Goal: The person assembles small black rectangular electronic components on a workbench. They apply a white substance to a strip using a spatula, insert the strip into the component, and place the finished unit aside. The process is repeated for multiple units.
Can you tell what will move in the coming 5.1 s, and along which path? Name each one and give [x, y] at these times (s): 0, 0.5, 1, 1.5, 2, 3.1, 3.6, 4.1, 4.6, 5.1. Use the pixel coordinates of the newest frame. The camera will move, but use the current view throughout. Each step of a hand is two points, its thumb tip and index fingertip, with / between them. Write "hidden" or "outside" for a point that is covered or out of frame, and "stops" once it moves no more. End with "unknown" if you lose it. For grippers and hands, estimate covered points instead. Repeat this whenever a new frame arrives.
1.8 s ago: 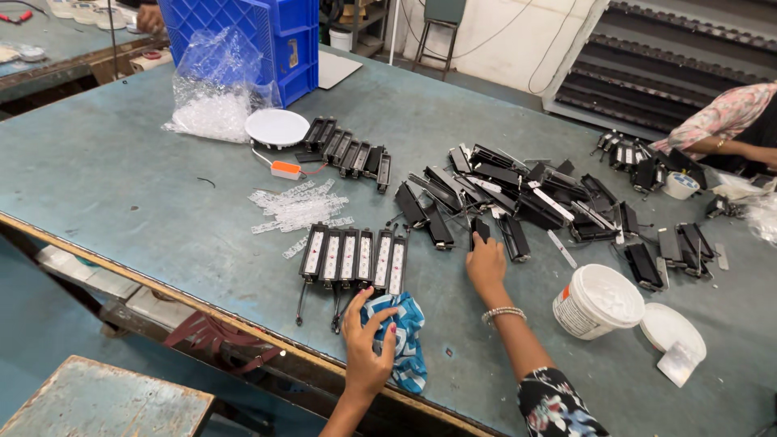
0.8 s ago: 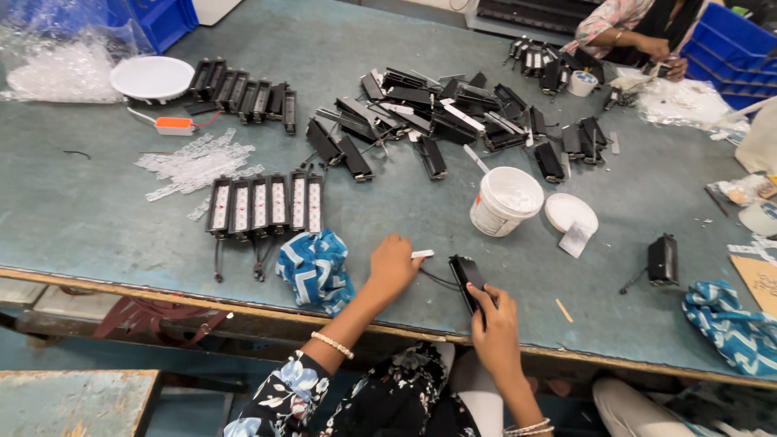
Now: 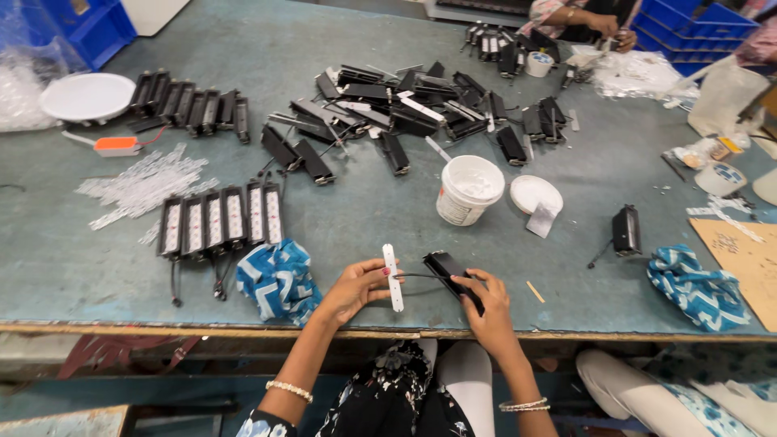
flat metal spatula: [541, 218] [539, 214] [560, 178] [482, 161] [475, 162] [487, 155] [500, 174] [499, 178] [494, 178] [488, 181]
right hand: [465, 298]/[457, 278] [532, 215]/[557, 226] [560, 181]/[562, 180] [488, 154]/[480, 148] [486, 157]/[471, 155] [489, 153]/[483, 145] [502, 164]/[494, 160] [507, 168]/[498, 170] [499, 166]/[494, 170] [493, 173]/[487, 176]

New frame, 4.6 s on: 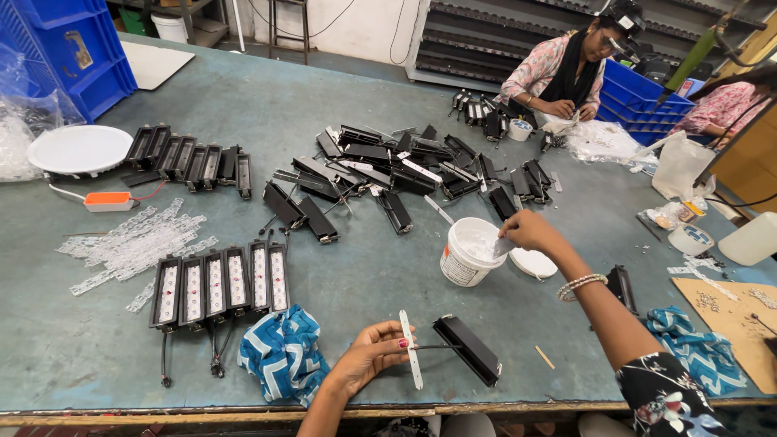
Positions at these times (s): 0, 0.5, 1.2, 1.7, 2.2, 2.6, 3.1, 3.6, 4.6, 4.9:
white LED strip with wire: [410, 350] [411, 350] [408, 346] [416, 358] [419, 366] [418, 367] stops
flat metal spatula: [504, 245] [497, 247] [488, 274] [457, 385] [437, 388] [433, 395] [442, 408] [441, 390] [441, 393] [444, 398]
left hand: [404, 340]/[412, 331] [403, 340]/[412, 329] [397, 338]/[404, 325] [401, 339]/[413, 338] [407, 345]/[416, 349] [406, 348]/[413, 352] [407, 348]/[414, 350] [408, 352]/[415, 354] stops
right hand: [508, 234]/[502, 236] [502, 239]/[495, 242] [501, 275]/[492, 263] [471, 410]/[470, 384] [451, 424]/[449, 392] [446, 429]/[438, 393] [460, 430]/[452, 397] [457, 405]/[450, 386] [456, 407]/[448, 389] [462, 414]/[453, 396]

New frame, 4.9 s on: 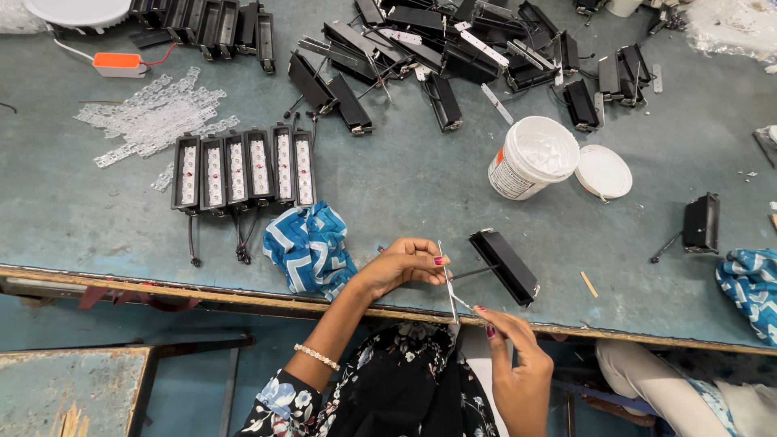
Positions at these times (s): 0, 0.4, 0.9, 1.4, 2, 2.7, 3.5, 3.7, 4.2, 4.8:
flat metal spatula: [472, 311] [476, 323] [479, 330] [490, 303] [492, 310] [510, 314] [477, 279] [469, 275] [460, 277] [483, 286]
left hand: [439, 260]/[441, 264] [438, 257]/[439, 262] [437, 255]/[438, 261] [437, 257]/[445, 259] [439, 259]/[445, 262] [436, 257]/[449, 248] [436, 254]/[447, 246] [436, 254]/[446, 248] [433, 253]/[441, 247] [432, 258]/[438, 246]
right hand: [490, 328]/[482, 310] [493, 341]/[486, 322] [498, 352]/[489, 329] [500, 315]/[499, 297] [503, 322]/[501, 306] [522, 327]/[519, 306] [482, 296]/[483, 274] [472, 293]/[475, 271] [456, 301]/[462, 276] [493, 300]/[494, 282]

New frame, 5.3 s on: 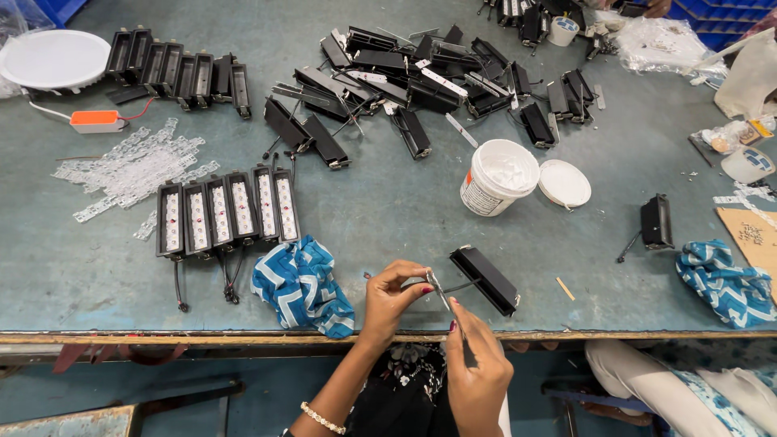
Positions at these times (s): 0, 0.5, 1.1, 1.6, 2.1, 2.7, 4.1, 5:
white LED strip with wire: [439, 291] [443, 296] [451, 298] [458, 301] [461, 302] [463, 300] [449, 304] [448, 302]
flat metal spatula: [452, 311] [459, 320] [470, 319] [477, 326] [484, 327] [491, 326] [475, 319] [480, 321]
left hand: [428, 290]/[426, 273] [434, 289]/[433, 277] [443, 295]/[441, 287] [450, 300]/[449, 290] [454, 300]/[453, 290] [458, 296]/[456, 285] [440, 299]/[442, 284] [439, 296]/[441, 282]
right hand: [453, 327]/[456, 302] [459, 331]/[458, 306] [479, 333]/[470, 310] [488, 337]/[476, 316] [495, 338]/[482, 317] [500, 336]/[491, 316] [478, 331]/[477, 310] [491, 331]/[485, 311]

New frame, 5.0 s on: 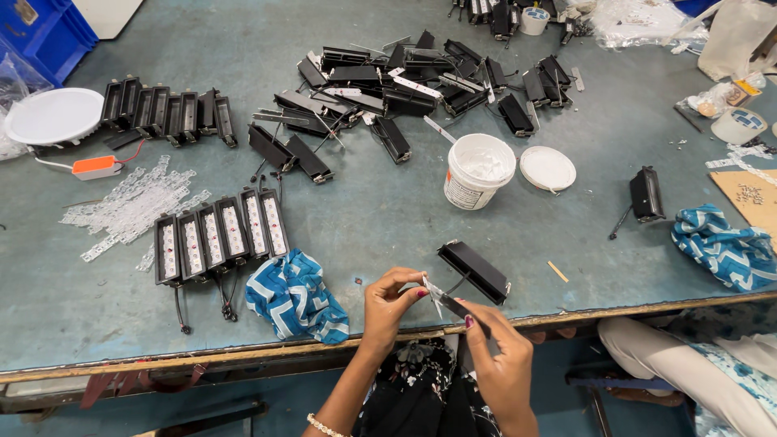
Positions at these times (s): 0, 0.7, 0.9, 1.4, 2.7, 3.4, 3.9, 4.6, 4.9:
white LED strip with wire: [433, 296] [434, 291] [433, 291] [432, 288] [430, 290] [424, 290] [444, 312] [451, 320] [454, 323]
flat metal spatula: [459, 310] [456, 309] [457, 307] [462, 297] [466, 325] [494, 317] [484, 325] [486, 331] [489, 332]
left hand: [424, 291]/[424, 277] [423, 287]/[422, 273] [423, 287]/[422, 273] [421, 288]/[420, 276] [419, 285]/[416, 271] [401, 272]/[411, 268] [435, 286]/[445, 293] [443, 295]/[449, 296] [444, 297]/[451, 299]
right hand: [470, 318]/[462, 300] [468, 322]/[463, 303] [467, 318]/[463, 299] [473, 311]/[469, 293] [469, 334]/[466, 314] [506, 330]/[502, 312] [487, 336]/[487, 328] [486, 344]/[486, 331] [489, 346]/[489, 331]

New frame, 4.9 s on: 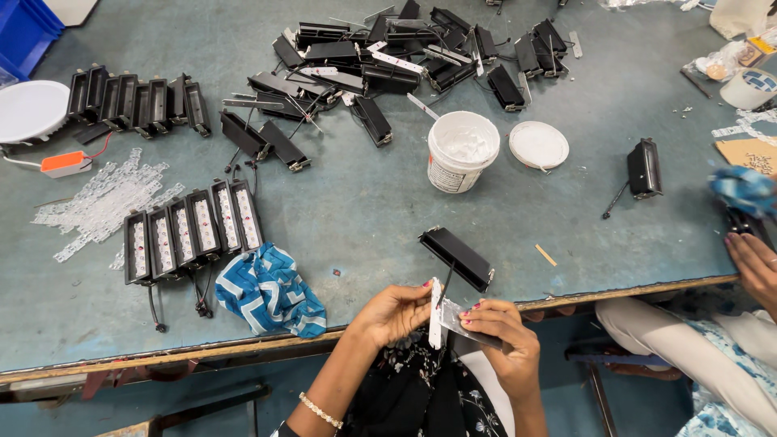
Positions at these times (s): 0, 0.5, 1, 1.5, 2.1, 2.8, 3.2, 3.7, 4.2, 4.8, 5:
white LED strip with wire: [436, 312] [434, 309] [426, 302] [427, 296] [425, 298] [427, 299] [425, 297] [424, 294] [412, 284] [400, 279] [397, 276]
flat metal spatula: [467, 323] [477, 316] [481, 292] [433, 309] [439, 334] [444, 329] [442, 305] [448, 334] [453, 306] [560, 258] [561, 196]
left hand: [425, 285]/[433, 287] [422, 282]/[432, 285] [407, 280]/[415, 274] [417, 295]/[416, 280] [415, 294]/[415, 280] [415, 291]/[416, 279] [412, 292]/[413, 281] [410, 288]/[409, 277] [393, 278]/[395, 266] [376, 267]/[384, 253] [373, 264]/[382, 249]
right hand: [468, 337]/[467, 322] [485, 329]/[482, 314] [486, 304]/[484, 288] [440, 320]/[442, 299] [434, 334]/[434, 313] [443, 328]/[443, 310] [450, 319]/[451, 300] [441, 331]/[440, 311] [464, 322]/[464, 303] [570, 274]/[571, 263] [567, 206]/[571, 198]

